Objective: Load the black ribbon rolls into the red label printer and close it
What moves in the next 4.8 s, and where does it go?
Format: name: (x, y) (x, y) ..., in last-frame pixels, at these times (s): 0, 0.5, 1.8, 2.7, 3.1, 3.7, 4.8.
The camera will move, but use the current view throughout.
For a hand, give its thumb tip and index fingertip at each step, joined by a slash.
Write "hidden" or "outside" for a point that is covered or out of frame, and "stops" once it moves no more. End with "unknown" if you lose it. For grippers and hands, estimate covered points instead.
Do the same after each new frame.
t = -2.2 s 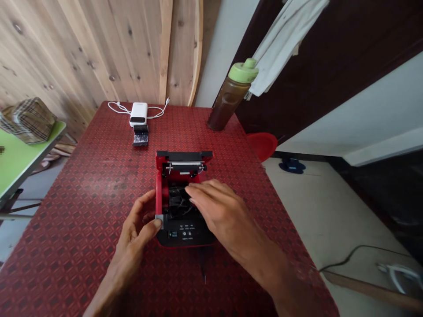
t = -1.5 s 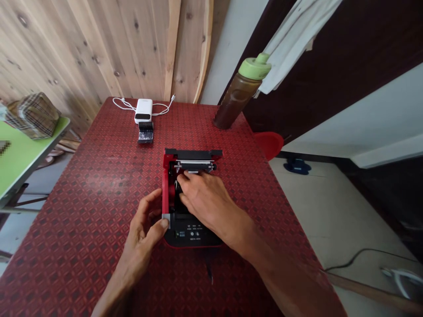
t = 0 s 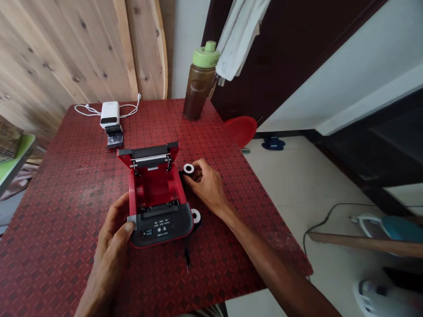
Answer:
black ribbon roll with white core: (196, 217) (196, 217) (154, 191) (150, 199) hidden hidden hidden
left hand: (133, 214)/(132, 194) (133, 214)/(132, 194) (134, 216)/(135, 195) (112, 171)/(119, 157) (133, 187)/(128, 176) (139, 200)/(136, 183) (136, 212)/(133, 190)
right hand: (183, 176)/(189, 172) (203, 222)/(193, 206) (159, 188)/(154, 194) (164, 215)/(159, 225) (172, 221)/(165, 225) (170, 222)/(163, 222) (185, 231)/(187, 204)

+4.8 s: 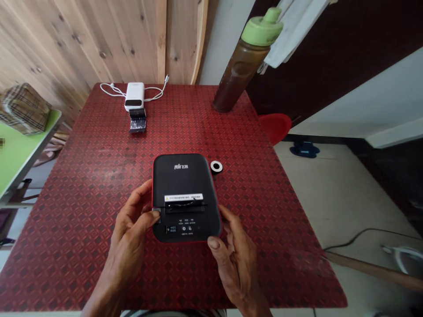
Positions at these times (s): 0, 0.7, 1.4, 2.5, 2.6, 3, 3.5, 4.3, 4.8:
black ribbon roll with white core: (216, 167) (216, 167) (216, 167) (216, 167) (216, 167) (222, 167) (194, 193) (175, 183) (176, 188)
black ribbon roll with white core: hidden (175, 188) (175, 179) (225, 215) stops
left hand: (159, 204)/(155, 180) (157, 209)/(154, 183) (158, 209)/(155, 183) (155, 207)/(151, 183) (154, 207)/(151, 183) (154, 208)/(153, 184) (156, 209)/(155, 185) (157, 209)/(155, 184) (151, 209)/(153, 185)
right hand: (210, 234)/(212, 204) (183, 185)/(175, 188) (183, 183)/(177, 184) (237, 211)/(223, 195) (234, 195)/(226, 183) (218, 171)/(218, 164) (202, 196)/(193, 193) (184, 182)/(171, 182) (185, 198)/(181, 211)

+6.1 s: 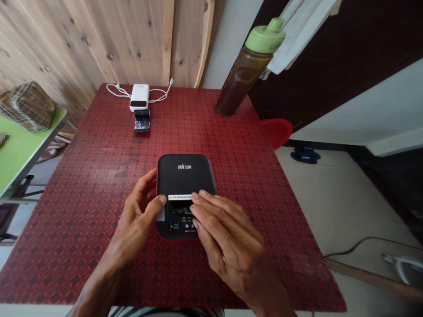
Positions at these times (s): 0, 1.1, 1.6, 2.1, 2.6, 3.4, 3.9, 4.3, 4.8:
black ribbon roll with white core: (183, 191) (183, 191) (183, 191) (179, 186) (178, 179) (275, 150) (215, 166) (212, 164) (212, 164)
left hand: (168, 191)/(163, 170) (161, 204)/(159, 181) (161, 204)/(159, 181) (158, 209)/(159, 184) (160, 209)/(159, 184) (156, 211)/(153, 185) stops
right hand: (201, 217)/(189, 208) (212, 233)/(236, 206) (213, 233)/(234, 206) (185, 182)/(178, 186) (182, 178)/(172, 180) (250, 163)/(259, 151) (208, 170)/(214, 167) (214, 177)/(213, 167) (220, 217)/(212, 205)

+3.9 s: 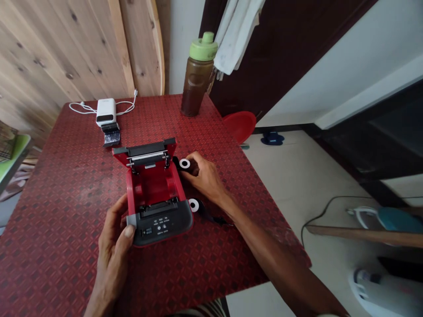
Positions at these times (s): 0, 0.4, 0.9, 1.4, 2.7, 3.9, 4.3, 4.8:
black ribbon roll with white core: (194, 207) (194, 207) (194, 208) (155, 196) (140, 196) hidden hidden hidden
left hand: (130, 221)/(129, 195) (130, 220)/(128, 195) (131, 220)/(128, 195) (131, 221)/(131, 196) (111, 200)/(115, 180) (136, 200)/(133, 182) (134, 212)/(132, 191) (127, 216)/(126, 193)
right hand: (179, 171)/(184, 166) (187, 176)/(184, 167) (197, 212)/(188, 203) (173, 198)/(161, 191) (150, 199)/(152, 211) (167, 215)/(155, 211) (188, 219)/(188, 198) (179, 226)/(183, 201)

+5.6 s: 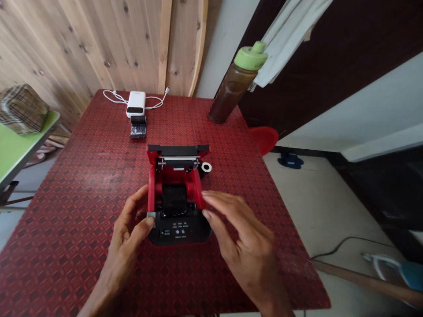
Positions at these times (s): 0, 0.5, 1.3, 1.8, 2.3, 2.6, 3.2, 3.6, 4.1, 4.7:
black ribbon roll with white core: (205, 169) (205, 169) (205, 169) (205, 169) (210, 170) (265, 187) (170, 188) (168, 188) (166, 191) (172, 200)
black ribbon roll with white core: (174, 196) (169, 192) (224, 212) (212, 211) stops
left hand: (153, 210)/(150, 186) (151, 214)/(150, 187) (150, 211)/(148, 188) (148, 213)/(146, 188) (149, 212)/(147, 188) (150, 213)/(149, 188) (151, 215)/(150, 190) (151, 213)/(151, 189) (151, 214)/(151, 190) (151, 158)/(157, 166)
right hand: (206, 212)/(198, 199) (173, 191)/(165, 195) (226, 215)/(218, 204) (226, 212)/(214, 195) (201, 173)/(206, 169) (245, 193)/(246, 174) (187, 192)/(173, 192) (181, 188)/(168, 190) (188, 199)/(161, 196) (190, 214)/(175, 214)

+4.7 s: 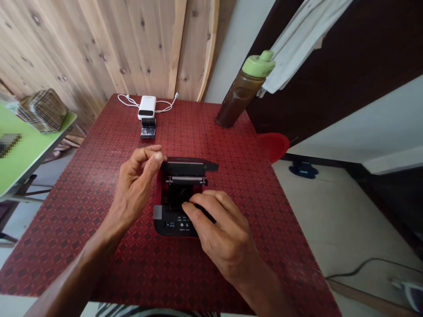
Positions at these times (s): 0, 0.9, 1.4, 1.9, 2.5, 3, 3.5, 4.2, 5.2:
black ribbon roll with white core: (180, 193) (180, 193) (180, 193) (180, 193) (180, 193) (172, 181) (192, 184) (212, 180) (213, 181)
black ribbon roll with white core: (216, 209) (216, 209) (216, 209) (216, 209) (216, 209) (216, 209) (216, 209) (216, 209) (245, 208)
left hand: (162, 153)/(166, 162) (163, 192)/(159, 176) (160, 203)/(157, 184) (161, 203)/(157, 184) (158, 205)/(157, 185) stops
right hand: (195, 207)/(181, 207) (198, 214)/(188, 204) (200, 235)/(215, 214) (200, 234)/(227, 209) (198, 194)/(186, 194) (178, 178)/(170, 179) (197, 186)/(192, 184) (207, 185)/(209, 180) (233, 213)/(226, 198)

